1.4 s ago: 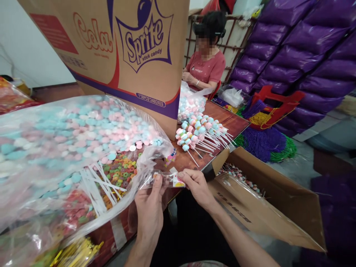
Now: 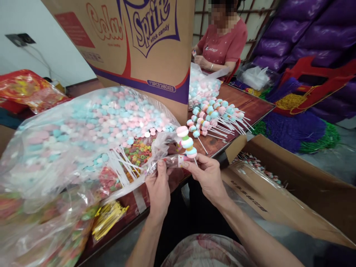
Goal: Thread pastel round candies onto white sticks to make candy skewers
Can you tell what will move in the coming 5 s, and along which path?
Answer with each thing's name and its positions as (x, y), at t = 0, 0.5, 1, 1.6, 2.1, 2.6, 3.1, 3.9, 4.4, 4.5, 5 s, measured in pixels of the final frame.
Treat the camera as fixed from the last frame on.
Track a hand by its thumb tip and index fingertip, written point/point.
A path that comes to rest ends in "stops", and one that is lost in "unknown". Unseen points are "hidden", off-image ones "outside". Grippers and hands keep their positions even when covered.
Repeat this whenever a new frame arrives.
clear printed candy wrapper: (172, 162) (168, 166) (165, 161) (164, 162) (167, 163) (167, 167) (164, 166) (167, 165) (169, 163) (169, 163) (171, 157)
pastel candy skewer: (187, 143) (190, 145) (198, 152) (193, 171) (188, 172) (185, 177) (182, 171) (179, 177) (178, 173) (178, 171) (182, 166)
left hand: (161, 159)/(167, 157) (152, 162)/(156, 162) (149, 159)/(151, 160) (148, 154)/(148, 156) (150, 155)/(150, 158) (155, 153)/(155, 155) (150, 158)/(153, 160) (165, 161)/(169, 162) (172, 162)/(177, 163) (172, 161)/(177, 163) (172, 157)/(179, 158)
right hand: (184, 160)/(182, 158) (183, 161)/(189, 173) (200, 167)/(203, 177) (211, 177)/(206, 182) (200, 179)/(207, 193) (196, 180)/(199, 193) (195, 178)/(195, 186) (189, 185)/(190, 194) (186, 181)/(187, 190) (188, 180)/(188, 188) (192, 176)/(190, 182)

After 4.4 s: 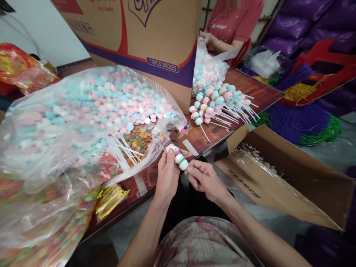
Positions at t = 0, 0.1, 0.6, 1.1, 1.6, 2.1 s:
pastel candy skewer: (179, 159) (179, 157) (183, 152) (181, 158) (179, 160) (180, 157)
left hand: (173, 147)/(178, 149) (173, 146)/(178, 149) (173, 143)/(180, 145) (159, 131)/(168, 140) (160, 136)/(172, 142) (171, 138)/(177, 144)
right hand: (187, 167)/(188, 176) (189, 166)/(188, 174) (193, 162)/(191, 168) (195, 169)/(192, 174) (191, 171)/(190, 178) (194, 167)/(191, 174)

